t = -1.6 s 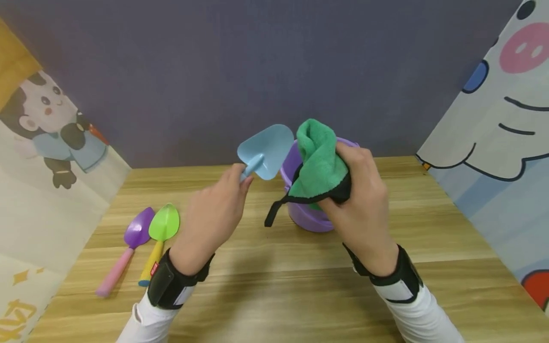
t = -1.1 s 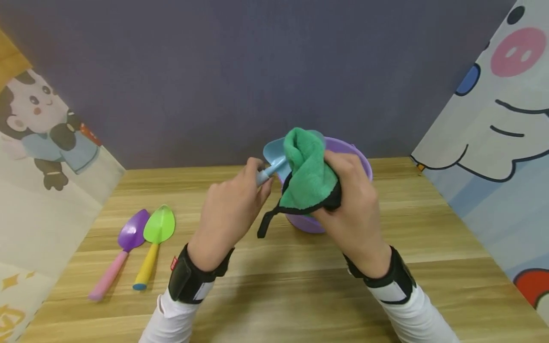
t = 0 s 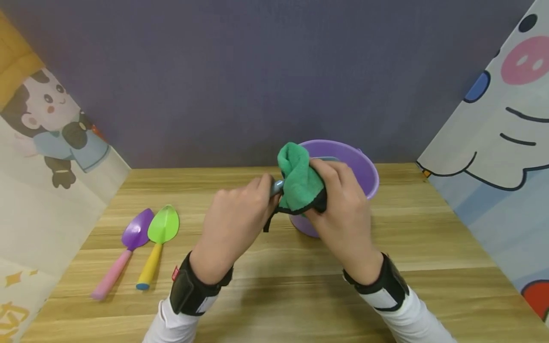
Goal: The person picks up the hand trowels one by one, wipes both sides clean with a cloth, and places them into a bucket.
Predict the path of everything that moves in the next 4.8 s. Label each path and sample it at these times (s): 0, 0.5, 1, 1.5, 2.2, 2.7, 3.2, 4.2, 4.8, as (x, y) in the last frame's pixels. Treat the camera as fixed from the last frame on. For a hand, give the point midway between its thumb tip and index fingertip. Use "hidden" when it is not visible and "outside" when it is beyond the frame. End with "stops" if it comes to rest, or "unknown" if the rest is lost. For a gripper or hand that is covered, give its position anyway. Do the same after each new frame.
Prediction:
green cloth with black trim: (301, 181) (303, 180) (306, 177) (308, 175) (310, 174) (313, 174) (304, 180) stops
right hand: (309, 178) (311, 177) (315, 175) (316, 174) (318, 173) (322, 174) (313, 179) stops

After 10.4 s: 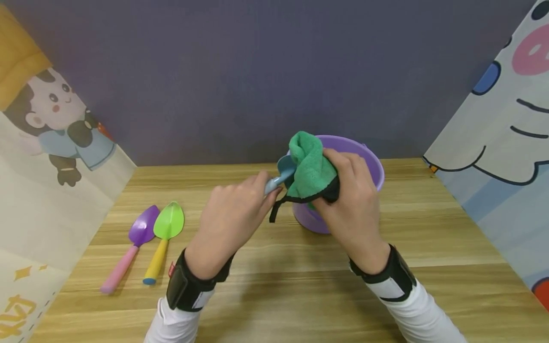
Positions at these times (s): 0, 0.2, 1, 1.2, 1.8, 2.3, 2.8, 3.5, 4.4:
light blue trowel: (277, 181) (277, 181) (276, 182) (277, 182) (277, 182) (277, 181) (277, 186) (277, 186) (274, 194)
green cloth with black trim: (312, 170) (314, 168) (315, 167) (315, 168) (318, 166) (320, 169) (302, 179) (302, 178) (295, 186)
right hand: (321, 169) (322, 168) (322, 167) (322, 167) (326, 165) (326, 170) (310, 177) (310, 176) (302, 184)

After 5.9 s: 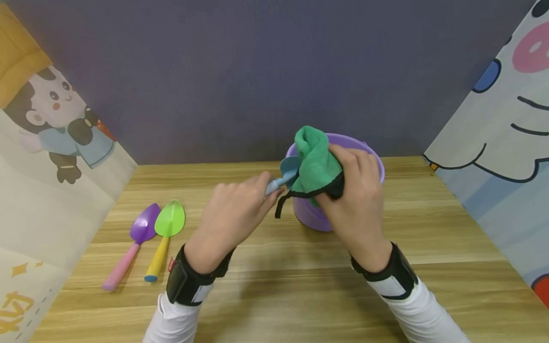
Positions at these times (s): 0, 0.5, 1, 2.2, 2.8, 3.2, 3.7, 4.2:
light blue trowel: (278, 183) (275, 180) (270, 178) (267, 173) (274, 179) (289, 164) (269, 183) (273, 182)
green cloth with black trim: (317, 166) (327, 160) (339, 155) (348, 154) (300, 185) (286, 192) (291, 189) (299, 182)
left hand: (273, 193) (269, 193) (265, 188) (263, 180) (269, 182) stops
right hand: (326, 164) (335, 158) (348, 152) (356, 152) (308, 182) (293, 191) (297, 187) (306, 180)

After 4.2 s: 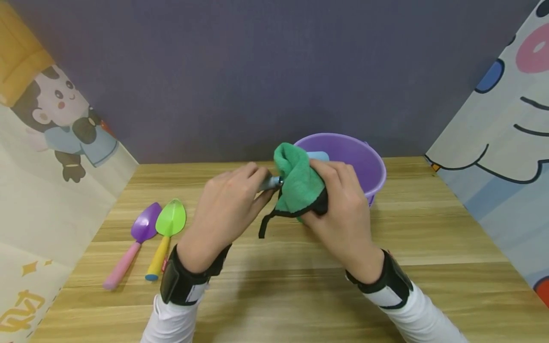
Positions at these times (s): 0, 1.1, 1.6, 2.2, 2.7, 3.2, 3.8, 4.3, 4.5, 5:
green cloth with black trim: (300, 182) (315, 170) (314, 170) (300, 180) (301, 179) (301, 179) (307, 174) stops
left hand: (271, 185) (270, 186) (269, 188) (267, 195) stops
right hand: (307, 180) (321, 171) (320, 170) (305, 181) (307, 181) (307, 180) (312, 176) stops

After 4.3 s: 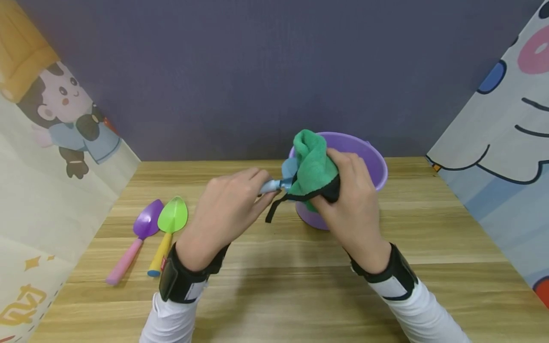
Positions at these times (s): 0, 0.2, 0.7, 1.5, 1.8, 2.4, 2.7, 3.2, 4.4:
green cloth with black trim: (315, 169) (315, 168) (312, 170) (299, 176) stops
right hand: (320, 170) (319, 170) (317, 171) (304, 178) stops

